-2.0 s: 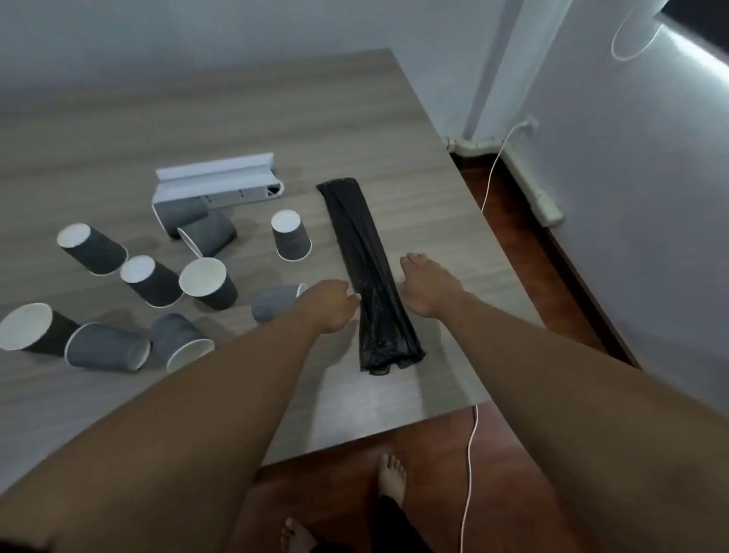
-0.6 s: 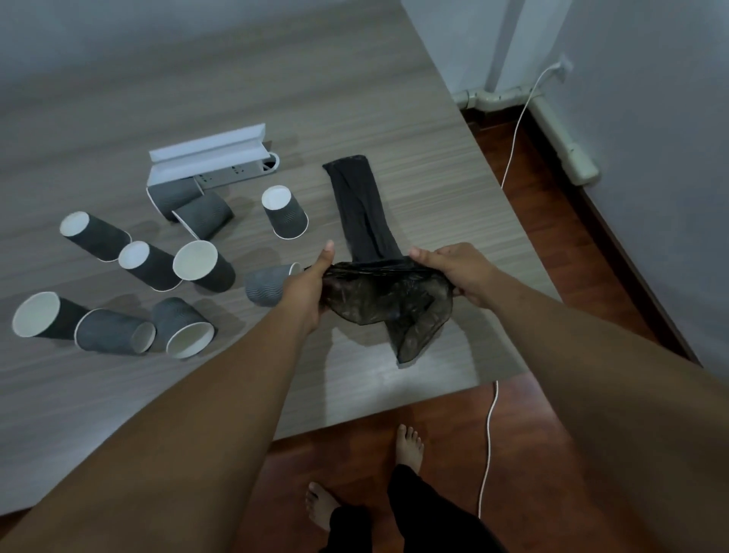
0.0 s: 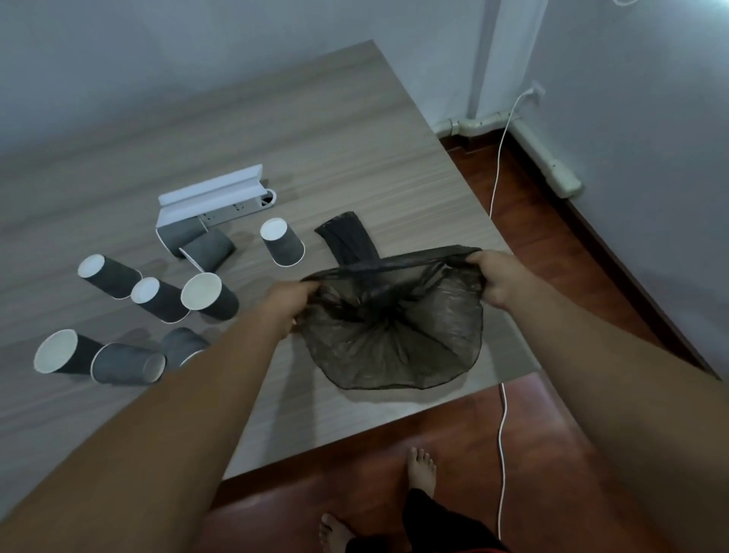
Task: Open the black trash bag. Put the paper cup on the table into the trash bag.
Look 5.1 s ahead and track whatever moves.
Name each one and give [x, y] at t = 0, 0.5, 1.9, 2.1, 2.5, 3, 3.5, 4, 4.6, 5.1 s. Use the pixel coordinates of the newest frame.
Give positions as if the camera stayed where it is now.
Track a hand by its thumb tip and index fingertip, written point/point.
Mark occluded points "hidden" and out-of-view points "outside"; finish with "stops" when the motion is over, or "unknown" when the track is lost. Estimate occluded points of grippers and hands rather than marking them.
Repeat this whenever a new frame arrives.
black trash bag: [390, 319] [403, 308] [368, 306] [353, 334] [290, 371] [247, 379] [259, 388] [251, 398] [203, 430] [154, 446]
gray paper cup: hidden hidden hidden hidden hidden hidden [270, 287] [234, 374] [142, 401] [142, 401]
left hand: [324, 281]/[327, 296] [349, 326]/[344, 336] [288, 276]/[309, 286] [265, 310]/[284, 322] [202, 371]/[215, 381] [178, 359]/[188, 371] [184, 383]/[192, 384] [171, 370]/[188, 371] [106, 452]/[126, 453] [72, 441]/[99, 452]
right hand: [459, 265]/[449, 263] [499, 228]/[478, 233] [409, 282]/[405, 299] [389, 331]/[387, 341] [349, 289]/[343, 322] [280, 301]/[298, 278] [280, 301]/[299, 288] [265, 393]/[269, 357] [264, 364]/[279, 370] [196, 351]/[209, 355]

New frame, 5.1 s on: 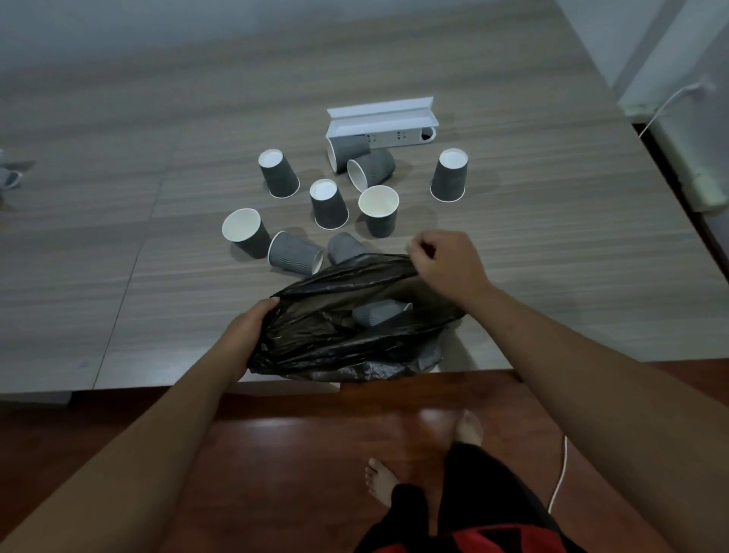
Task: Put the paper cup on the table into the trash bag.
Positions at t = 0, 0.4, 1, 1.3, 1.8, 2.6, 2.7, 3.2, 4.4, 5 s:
black trash bag: [347, 323] [342, 334] [350, 333] [341, 314] [349, 321] [367, 315] [371, 314] [371, 318] [346, 331] [330, 335]
gray paper cup: [346, 249] [341, 250] [345, 299] [334, 304] [357, 308] stops
gray paper cup: [379, 210] [379, 210] [379, 210] [379, 210] [379, 210] [379, 210] [379, 210] [376, 198] [324, 320] [324, 320]
gray paper cup: [295, 253] [295, 253] [295, 253] [295, 253] [295, 253] [295, 253] [295, 253] [295, 253] [295, 253] [284, 237]
left hand: [280, 298]/[290, 317] [275, 308]/[282, 321] [264, 288]/[277, 294] [268, 268]/[288, 270] [284, 282]/[302, 292] [279, 271]/[301, 279] [281, 270]/[303, 276] [277, 275]/[298, 283] [252, 282]/[272, 286] [249, 275]/[269, 284]
right hand: [413, 244]/[412, 254] [350, 256]/[357, 241] [342, 308]/[351, 298] [334, 313]/[355, 289] [366, 313]/[372, 293] [420, 245]/[418, 252] [412, 218]/[414, 206] [361, 209]/[380, 186] [321, 250]/[323, 236] [292, 259]/[304, 239]

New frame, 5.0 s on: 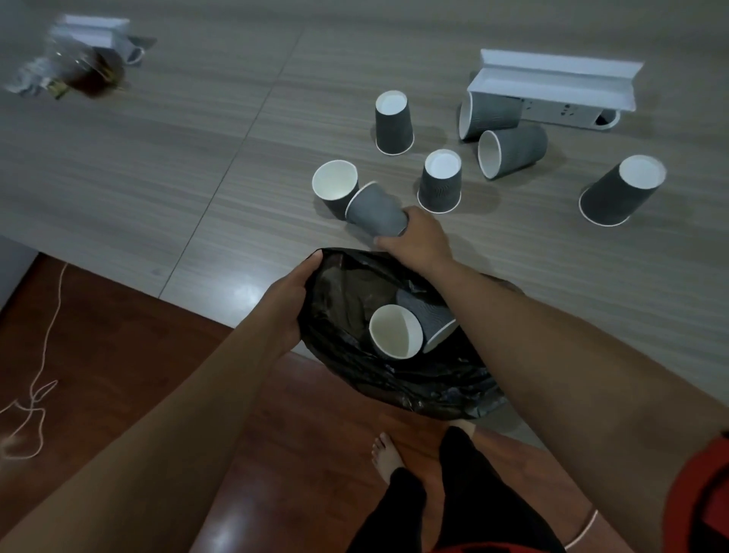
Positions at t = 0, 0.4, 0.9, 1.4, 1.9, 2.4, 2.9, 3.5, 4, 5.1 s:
black trash bag: [393, 353] [399, 345] [394, 325] [384, 299] [366, 303] [339, 290] [355, 260] [356, 261] [375, 267] [364, 270]
gray paper cup: hidden hidden hidden [443, 280] [394, 269] stops
gray paper cup: [431, 319] [431, 319] [416, 309] [398, 294] [399, 293] [399, 293] hidden hidden hidden hidden
gray paper cup: [395, 332] [395, 332] [369, 314] [355, 299] [355, 249] stops
gray paper cup: [377, 211] [386, 287] [372, 278] [373, 245] [361, 235] stops
gray paper cup: [336, 186] [336, 186] [336, 186] [336, 186] [336, 186] [359, 175] [341, 257] [376, 264] stops
gray paper cup: [441, 180] [441, 180] [441, 180] [441, 180] [441, 180] [441, 180] [441, 180] [441, 180] [439, 174] [380, 237]
left hand: [326, 254]/[344, 268] [319, 243]/[339, 255] [310, 234]/[330, 236] [283, 213]/[299, 218] [301, 235]/[314, 246] [282, 213]/[299, 226] [308, 172]/[327, 185] [302, 152]/[321, 169] [324, 145]/[330, 163] [329, 139]/[346, 157]
right hand: [378, 241]/[398, 219] [402, 312]/[391, 258] [460, 275]/[475, 224] [448, 215]/[463, 238] [361, 178]/[372, 180] [394, 176]/[391, 190] [361, 276]/[365, 260] [421, 301]/[426, 300] [431, 173]/[464, 135] [393, 214]/[401, 208]

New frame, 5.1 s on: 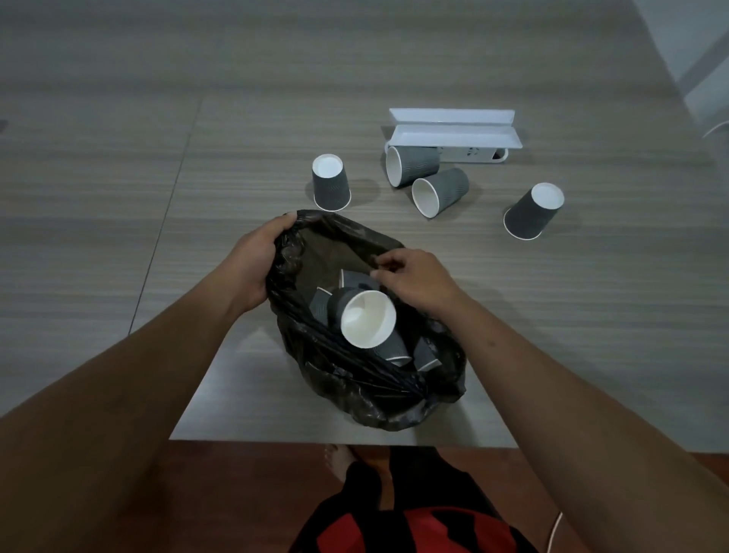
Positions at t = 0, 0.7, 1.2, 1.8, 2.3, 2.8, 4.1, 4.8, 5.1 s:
black trash bag: [364, 336] [356, 316] [362, 312] [353, 327] [377, 309] [426, 284] [415, 278] [406, 274] [403, 274]
gray paper cup: [362, 316] [362, 316] [362, 316] [362, 316] [396, 302] [444, 290] stops
gray paper cup: [330, 182] [328, 181] [341, 175] [320, 279] [334, 267] [363, 226] stops
gray paper cup: [534, 211] [534, 211] [534, 211] [534, 211] [534, 211] [530, 209] [429, 234] [421, 225] [421, 225]
gray paper cup: [440, 192] [440, 192] [440, 192] [440, 192] [440, 192] [440, 192] [440, 192] [428, 195] [452, 171]
left hand: [298, 218]/[319, 231] [274, 207]/[295, 219] [279, 206]/[298, 219] [290, 211]/[306, 219] [312, 196]/[330, 206] [374, 170]/[387, 183] [357, 160]/[377, 175] [333, 171]/[351, 184] [335, 171]/[346, 182]
right hand: [372, 273]/[374, 264] [321, 184]/[340, 145] [343, 156]/[357, 159] [359, 233]/[370, 208] [437, 202]/[434, 212] [536, 189]/[561, 166] [455, 244]/[463, 224] [443, 204]/[434, 177] [440, 191]/[460, 164]

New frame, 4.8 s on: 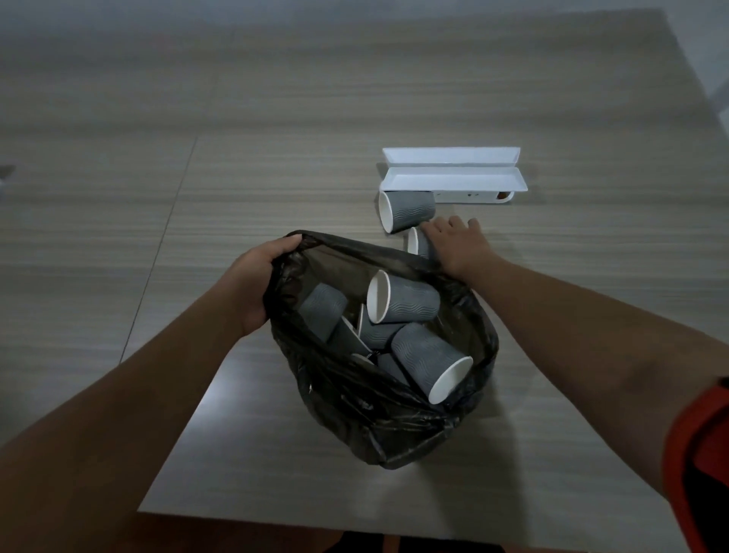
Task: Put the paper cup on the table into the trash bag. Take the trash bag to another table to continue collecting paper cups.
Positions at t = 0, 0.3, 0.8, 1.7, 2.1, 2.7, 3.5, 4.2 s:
black trash bag: [382, 356] [378, 357] [370, 362] [371, 346] [370, 357] [361, 382] [360, 370] [424, 346]
gray paper cup: [432, 361] [432, 361] [432, 361] [432, 361] [432, 361] [432, 361] [434, 356] [494, 331]
gray paper cup: [402, 299] [402, 299] [402, 299] [402, 299] [402, 299] [402, 299] [401, 309] [442, 287]
gray paper cup: [423, 242] [442, 229] [348, 321] [335, 313] [335, 313] [330, 315] [324, 318] [378, 315]
gray paper cup: [407, 210] [407, 210] [407, 210] [394, 216] [397, 220] [326, 348] [363, 351] [419, 341]
left hand: [302, 242]/[322, 255] [304, 242]/[317, 254] [311, 238]/[326, 248] [292, 243]/[302, 254] [291, 257]/[298, 271] [298, 259]/[308, 272] [272, 254]/[264, 278] [320, 233]/[335, 249]
right hand: [438, 254]/[428, 224] [424, 258]/[450, 223] [344, 314]/[368, 288] [408, 235]/[395, 194] [385, 231]/[411, 192] [317, 359]/[333, 292] [435, 325]/[446, 327] [600, 270]/[571, 301]

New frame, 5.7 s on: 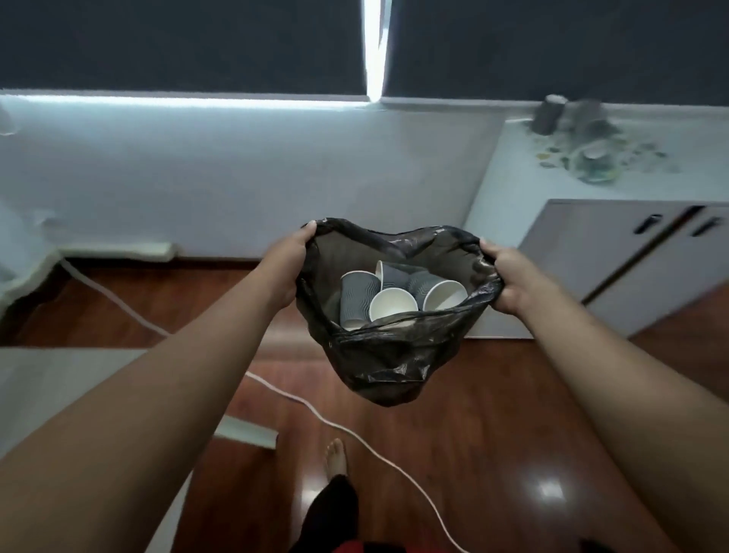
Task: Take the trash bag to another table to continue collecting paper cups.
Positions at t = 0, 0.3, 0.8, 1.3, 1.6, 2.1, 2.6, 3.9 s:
black trash bag: [395, 314] [491, 267] [628, 258] outside outside outside outside outside
gray paper cup: [439, 293] [539, 270] [657, 270] outside outside outside outside outside
gray paper cup: [395, 275] [497, 239] [627, 237] outside outside outside outside hidden
gray paper cup: [359, 296] [460, 248] [591, 235] outside outside outside outside outside
gray paper cup: [393, 308] [491, 259] [615, 253] outside outside outside outside outside
left hand: [328, 218]/[338, 232] [433, 182]/[441, 192] [607, 177]/[605, 185] outside outside outside outside outside
right hand: [490, 243]/[479, 253] [602, 225]/[580, 234] outside outside outside outside outside outside

